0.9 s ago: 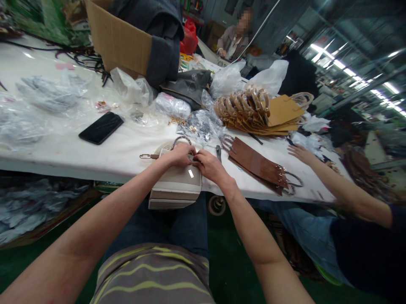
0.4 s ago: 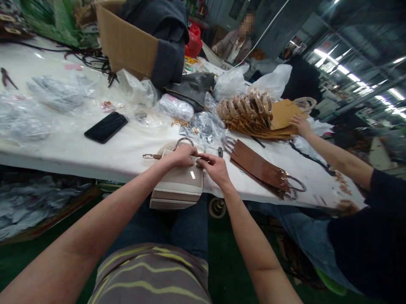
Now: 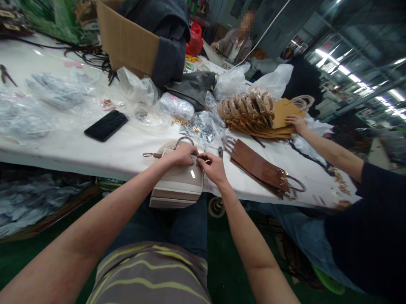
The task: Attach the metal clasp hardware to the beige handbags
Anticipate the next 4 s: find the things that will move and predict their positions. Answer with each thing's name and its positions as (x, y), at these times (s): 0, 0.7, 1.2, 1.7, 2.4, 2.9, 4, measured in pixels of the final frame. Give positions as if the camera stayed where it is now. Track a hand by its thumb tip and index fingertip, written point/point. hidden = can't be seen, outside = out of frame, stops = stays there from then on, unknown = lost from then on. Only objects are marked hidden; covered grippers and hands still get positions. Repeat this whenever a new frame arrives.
dark metal hand tool: (220, 153) (220, 153) (220, 153) (225, 150) (237, 164) (203, 153) (199, 154)
right hand: (198, 159)/(196, 158) (197, 164)/(195, 159) (197, 164)/(193, 159) (213, 151)/(214, 148) (240, 146)/(237, 156) (206, 134)/(203, 153) (204, 123)/(207, 141)

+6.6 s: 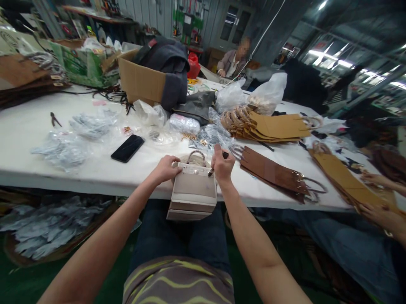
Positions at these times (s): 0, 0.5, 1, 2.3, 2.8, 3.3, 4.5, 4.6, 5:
dark metal hand tool: (218, 164) (217, 180) (222, 179) (185, 167) hidden hidden (189, 161) (187, 161) (187, 163)
left hand: (179, 167)/(179, 162) (181, 171)/(179, 171) (181, 170)/(179, 170) unknown
right hand: (220, 144)/(218, 159) (205, 188)/(214, 185) (212, 185)/(215, 182) (181, 170)/(186, 169) (186, 168)/(184, 168) (188, 168)/(183, 169) (180, 166)/(179, 166) stops

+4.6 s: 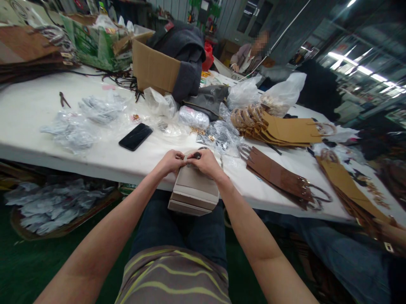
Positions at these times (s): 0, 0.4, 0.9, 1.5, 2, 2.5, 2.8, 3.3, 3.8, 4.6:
dark metal hand tool: (197, 155) (196, 157) (198, 159) (196, 163) (195, 165) (194, 165) (195, 165) (195, 165) (221, 163) (198, 157)
right hand: (188, 160)/(187, 160) (188, 161)/(186, 160) (191, 161)/(188, 160) (189, 166)/(189, 161) (189, 166)/(186, 161) (188, 165)/(185, 160) (189, 165)/(187, 160) (188, 165)/(187, 160) (216, 144)/(209, 146) (201, 135)/(197, 154)

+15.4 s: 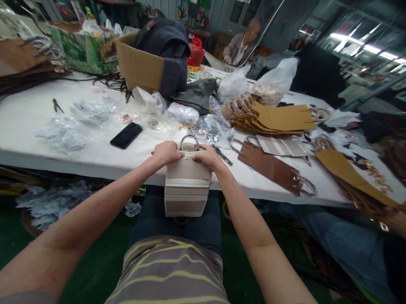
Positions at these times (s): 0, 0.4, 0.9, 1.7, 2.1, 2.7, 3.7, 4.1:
left hand: (183, 155)/(175, 153) (182, 155)/(176, 150) (184, 155)/(185, 155) (183, 155)/(184, 156) (183, 156)/(184, 156) (183, 157)/(185, 157) (182, 157)/(184, 152) unknown
right hand: (194, 158)/(192, 148) (192, 158)/(198, 150) (196, 157)/(198, 146) (209, 151)/(205, 146) (213, 145)/(210, 145) (210, 136)/(208, 134) unknown

